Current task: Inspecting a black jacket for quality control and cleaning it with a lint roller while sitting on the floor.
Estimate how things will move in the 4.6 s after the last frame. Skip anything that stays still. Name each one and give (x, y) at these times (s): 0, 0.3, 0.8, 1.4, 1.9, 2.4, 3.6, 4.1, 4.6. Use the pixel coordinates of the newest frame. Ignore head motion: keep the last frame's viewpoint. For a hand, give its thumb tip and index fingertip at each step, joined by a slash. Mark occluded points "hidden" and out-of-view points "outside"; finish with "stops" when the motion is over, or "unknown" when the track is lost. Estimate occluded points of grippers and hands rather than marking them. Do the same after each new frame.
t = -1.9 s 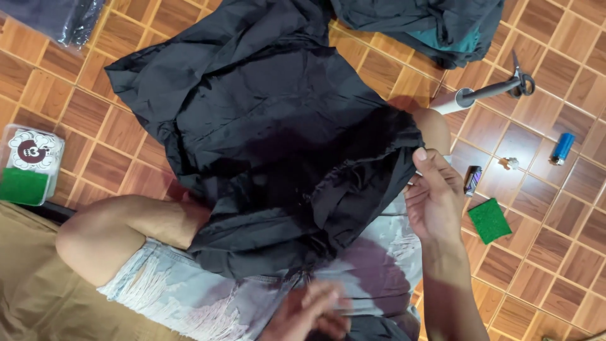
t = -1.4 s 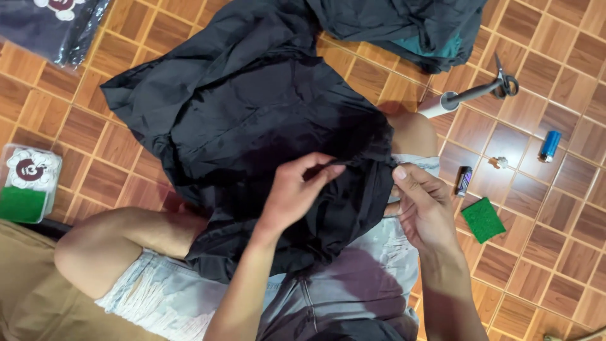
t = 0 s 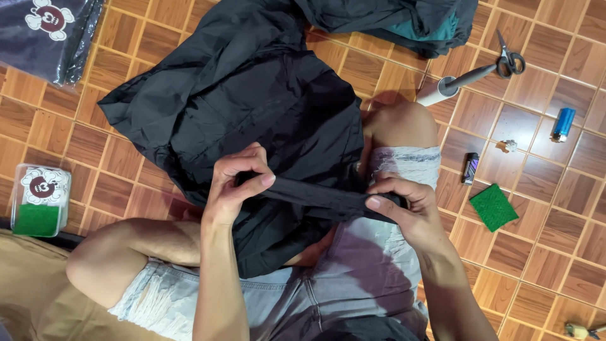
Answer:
black jacket: (260, 128) (261, 127) (259, 129) (244, 137) (240, 141) (237, 142) (258, 159) (275, 183) (267, 185)
left hand: (276, 176)/(266, 190) (277, 177)/(267, 191) (274, 172)/(266, 187) (298, 185)/(311, 168) (305, 194)/(307, 196) (292, 206)/(302, 175) (126, 278)/(109, 277) unknown
right hand: (373, 199)/(372, 202) (368, 196)/(369, 211) (372, 186)/(366, 197) (372, 179)/(364, 145) (353, 174)/(353, 186) (383, 165)/(388, 168) (450, 176)/(430, 140) (485, 223)/(460, 221) (381, 191)/(376, 172)

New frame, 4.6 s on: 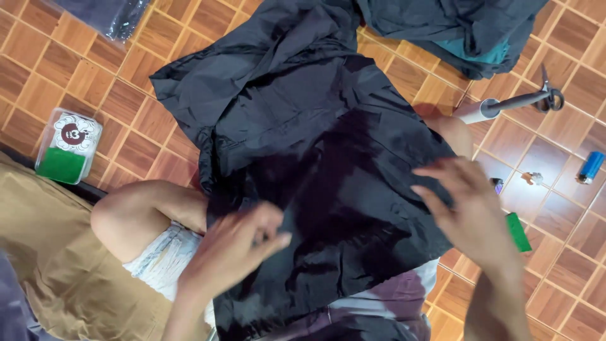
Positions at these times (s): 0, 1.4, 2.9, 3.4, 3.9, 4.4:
black jacket: (308, 166) (308, 164) (308, 158) (318, 156) (331, 151) (334, 155)
lint roller: (493, 108) (342, 135) (451, 73) (512, 138) (497, 139) (497, 139)
left hand: (286, 240)/(277, 231) (280, 111)/(280, 108) (278, 109)/(278, 109) (302, 130)/(296, 125) (333, 132)/(341, 119) (332, 133)/(345, 119)
right hand: (421, 190)/(418, 171) (359, 139)/(356, 127) (458, 102)/(461, 88) (517, 131)/(529, 126) (497, 126)/(525, 108) (392, 169)/(404, 151)

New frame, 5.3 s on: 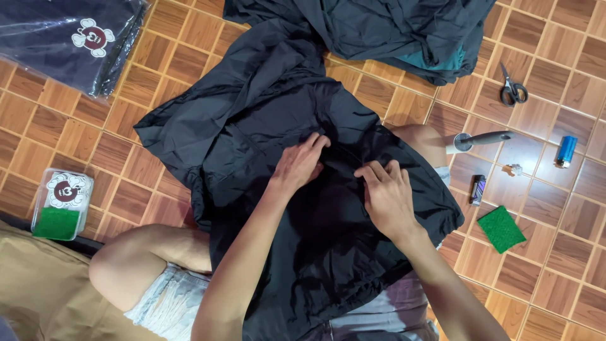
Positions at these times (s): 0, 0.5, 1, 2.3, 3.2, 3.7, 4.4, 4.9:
black jacket: (312, 185) (311, 186) (307, 183) (291, 180) (291, 170) (292, 169) (289, 168) (285, 168)
left hand: (319, 165)/(324, 149) (307, 159)/(310, 158) (306, 153)/(296, 148) (302, 160)/(300, 166) (287, 152)/(291, 156) (294, 159)/(306, 162) (318, 167)/(320, 176) (294, 171)/(307, 176)
right hand: (366, 184)/(361, 178) (375, 187)/(364, 172) (351, 190)/(352, 191) (363, 188)/(370, 186) (378, 193)/(380, 194) (373, 198)/(382, 199) (368, 205)/(380, 206) (361, 209)/(372, 213)

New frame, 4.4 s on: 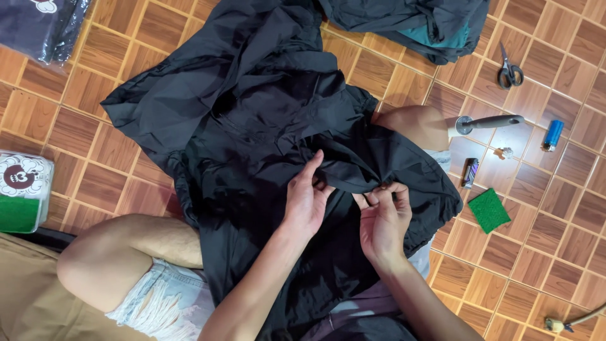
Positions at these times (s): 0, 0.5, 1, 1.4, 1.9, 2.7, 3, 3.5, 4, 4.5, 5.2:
black jacket: (289, 152) (286, 153) (278, 163) (279, 161) (275, 157) (271, 158) (271, 158) (269, 158) (273, 154) stops
lint roller: (470, 124) (470, 124) (470, 124) (465, 124) (406, 147) (369, 151) (354, 170) (374, 149) (366, 163) (363, 196) (471, 130)
left hand: (322, 151)/(321, 160) (295, 156)/(310, 161) (292, 163)/(301, 170) (293, 162)/(300, 170) (295, 159)/(300, 170) (277, 159)/(303, 150) (275, 161)/(301, 156) (272, 160)/(302, 157) (269, 161)/(301, 157) (274, 163)/(301, 157) (291, 161)/(286, 174)
right hand: (373, 191)/(386, 193) (368, 196)/(379, 200) (513, 151)/(518, 148) (504, 114)/(470, 121) (415, 172)/(433, 157) (379, 175)/(380, 160) (370, 189)/(366, 176) (381, 174)/(381, 163) (381, 182)/(380, 171) (378, 209)/(376, 197) (476, 165)/(480, 147)

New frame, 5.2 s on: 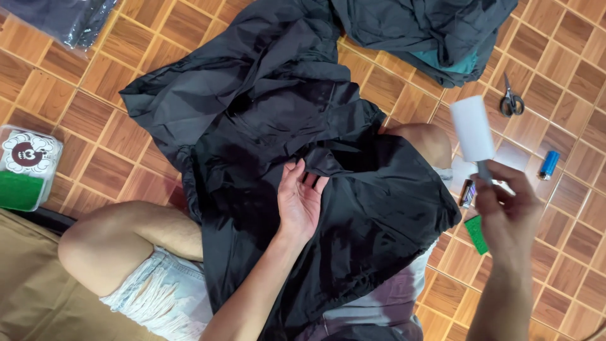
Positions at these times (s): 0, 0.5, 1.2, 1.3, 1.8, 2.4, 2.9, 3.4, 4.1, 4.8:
black jacket: (289, 156) (289, 155) (288, 154) (287, 154) (294, 157) (315, 158) (318, 167) (316, 166) (303, 174) (299, 171)
lint roller: (477, 150) (356, 174) (360, 182) (406, 155) (504, 163) (488, 165) stops
left hand: (303, 163)/(297, 175) (300, 163)/(300, 173) (297, 162)/(301, 173) (297, 163)/(300, 175) (311, 160)/(302, 168) (315, 152)/(313, 146) (315, 153)/(308, 127) (284, 113)/(277, 112) (242, 190)/(236, 167) (204, 143)/(204, 136)
right hand: (481, 183)/(485, 166) (377, 196)/(370, 182) (386, 206)/(378, 189) (422, 191)/(422, 169) (517, 166)/(540, 168) (485, 165)/(514, 154) (388, 170)/(401, 176) (400, 183)/(421, 161) (415, 177)/(416, 163) (246, 185)/(221, 175)

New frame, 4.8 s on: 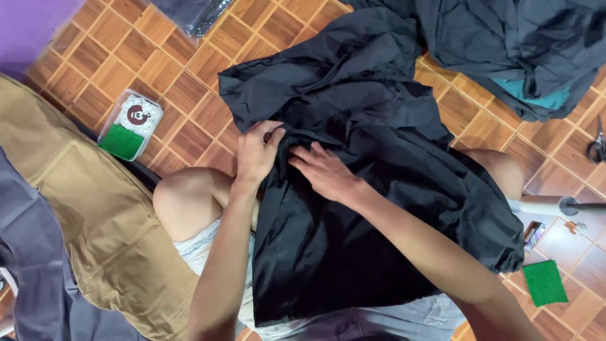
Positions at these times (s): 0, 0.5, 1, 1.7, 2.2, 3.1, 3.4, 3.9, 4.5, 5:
black jacket: (360, 170) (360, 168) (371, 165) (377, 168) (375, 168) (377, 169) (375, 169) (377, 169) (372, 172) (369, 169)
left hand: (282, 129)/(282, 123) (302, 180)/(288, 172) (332, 240)/(322, 217) (310, 227)/(308, 214) (310, 199)/(328, 210) (312, 215)/(314, 211) (313, 222)/(313, 221) (322, 225)/(322, 222) (314, 206)/(304, 210) (302, 247)/(285, 238)
right hand: (309, 173)/(289, 160) (319, 156)/(318, 153) (327, 160)/(328, 163) (329, 157)/(328, 151) (328, 158)/(332, 153) (336, 153)/(343, 149) (337, 153)/(345, 148) (338, 153)/(344, 149) (361, 148)/(351, 143) (388, 131)/(387, 115)

